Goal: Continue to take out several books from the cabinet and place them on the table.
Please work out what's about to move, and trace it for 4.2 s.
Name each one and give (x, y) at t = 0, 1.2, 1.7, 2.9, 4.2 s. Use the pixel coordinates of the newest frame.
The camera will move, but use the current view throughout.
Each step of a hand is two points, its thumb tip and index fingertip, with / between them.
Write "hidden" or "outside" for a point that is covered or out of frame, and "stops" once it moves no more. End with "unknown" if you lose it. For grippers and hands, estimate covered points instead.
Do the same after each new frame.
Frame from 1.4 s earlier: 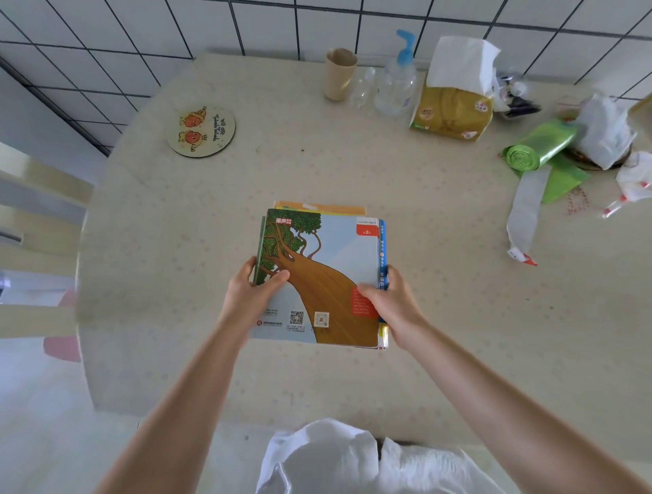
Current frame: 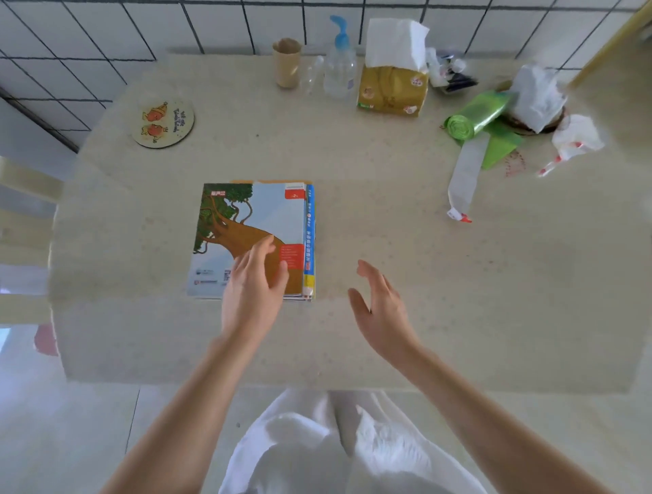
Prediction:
left hand: (283, 261)/(273, 236) outside outside unknown
right hand: (354, 291)/(360, 263) outside outside unknown

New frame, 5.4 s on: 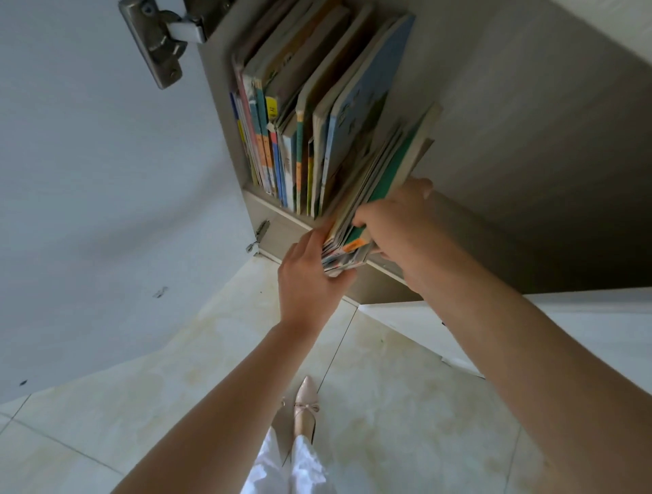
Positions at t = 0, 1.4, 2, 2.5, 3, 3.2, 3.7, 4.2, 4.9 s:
book stack with blue leopard cartoon cover: (379, 191) (357, 255) (325, 299) (236, 470) outside outside hidden hidden hidden
left hand: (354, 260)/(332, 218) (313, 277)/(304, 241) (266, 363)/(267, 312) outside unknown
right hand: (360, 219)/(391, 197) (381, 256)/(391, 226) (380, 326)/(383, 278) outside/(376, 411) unknown

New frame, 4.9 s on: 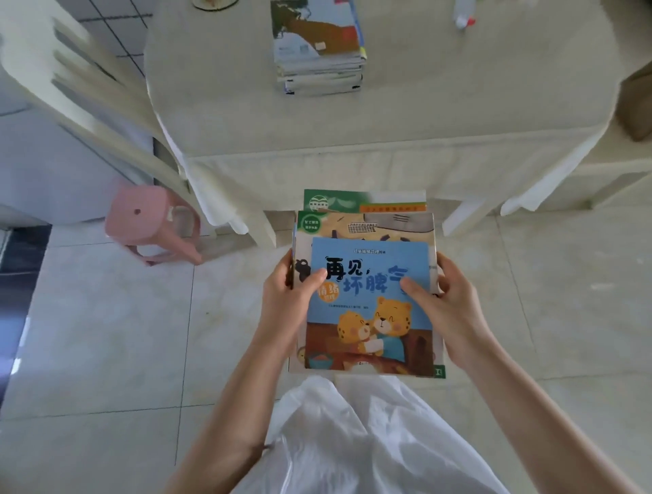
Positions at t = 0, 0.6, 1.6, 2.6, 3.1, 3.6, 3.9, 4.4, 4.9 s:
book stack with blue leopard cartoon cover: (368, 288) (346, 174) (318, 106) (326, 114) (321, 96) (324, 49) (321, 64) (322, 60) (323, 58)
left hand: (324, 269)/(319, 254) (306, 133)/(295, 125) (279, 84)/(265, 61) (290, 105)/(280, 96) (292, 73)/(272, 57) outside/(284, 0) (283, 7)/(283, 17) outside/(282, 16) (286, 3)/(283, 14)
right hand: (404, 278)/(420, 251) (371, 120)/(386, 95) (339, 75)/(339, 43) (347, 76)/(349, 38) (352, 45)/(350, 22) outside outside/(341, 0) (340, 2)/(346, 6) (339, 7)/(351, 4)

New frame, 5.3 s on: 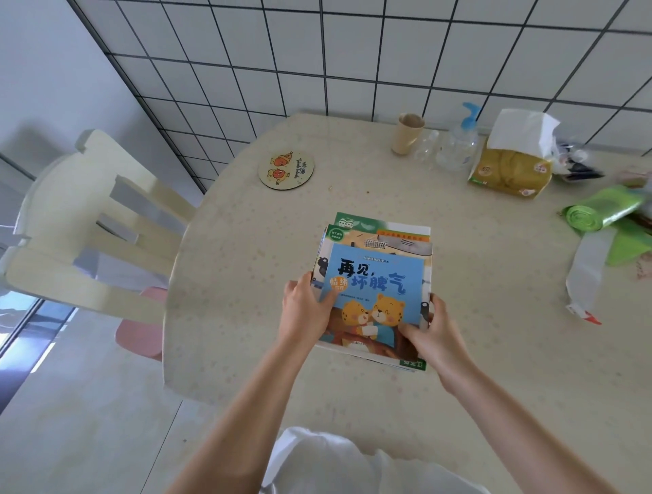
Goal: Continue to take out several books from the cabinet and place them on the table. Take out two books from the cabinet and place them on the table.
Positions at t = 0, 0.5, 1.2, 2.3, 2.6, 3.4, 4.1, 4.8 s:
left hand: (332, 286)/(319, 282) (336, 297)/(323, 286) (367, 334)/(374, 318) outside outside unknown
right hand: (393, 320)/(416, 295) (393, 321)/(412, 299) (433, 378)/(448, 346) outside unknown

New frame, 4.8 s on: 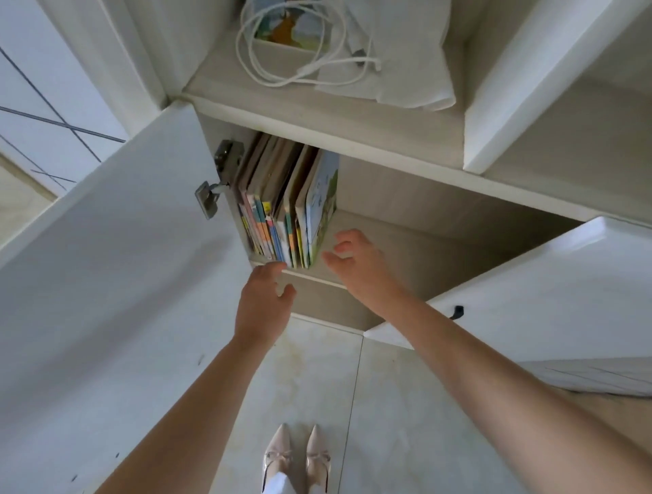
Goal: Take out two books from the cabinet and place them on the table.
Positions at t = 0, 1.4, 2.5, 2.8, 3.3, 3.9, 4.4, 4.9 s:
book stack with blue-green math textbook cover: (314, 204) (315, 192) (327, 191) (326, 219) (315, 242) (296, 256) (293, 265) (327, 308)
left hand: (288, 283)/(286, 264) (294, 261)/(285, 232) (324, 239)/(293, 215) (324, 271)/(301, 251) (314, 286)/(294, 268) (288, 291)/(273, 266) (286, 302)/(275, 276) (292, 314)/(286, 305)
right hand: (322, 251)/(332, 238) (276, 220)/(312, 199) (301, 201)/(323, 188) (298, 232)/(321, 217) (311, 239)/(317, 243) (328, 251)/(321, 232) (311, 261)/(301, 242) (328, 280)/(332, 280)

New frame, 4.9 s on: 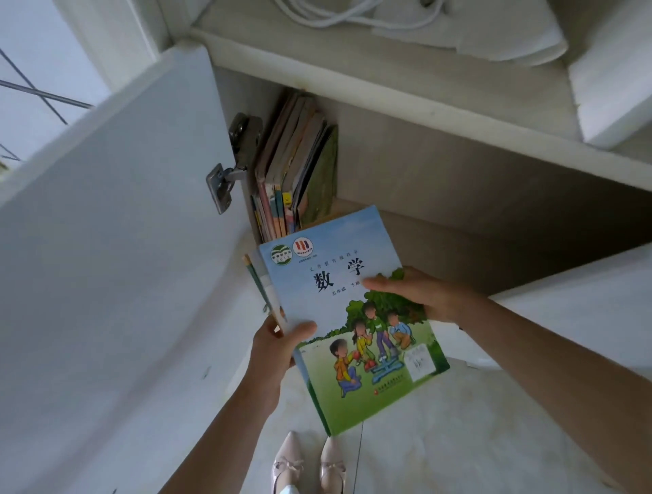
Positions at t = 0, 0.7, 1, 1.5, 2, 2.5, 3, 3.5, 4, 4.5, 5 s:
book stack with blue-green math textbook cover: (348, 316) outside outside hidden hidden hidden hidden hidden hidden hidden hidden
left hand: (319, 329)/(309, 317) outside/(256, 462) outside unknown
right hand: (360, 288)/(362, 286) outside/(449, 464) outside unknown

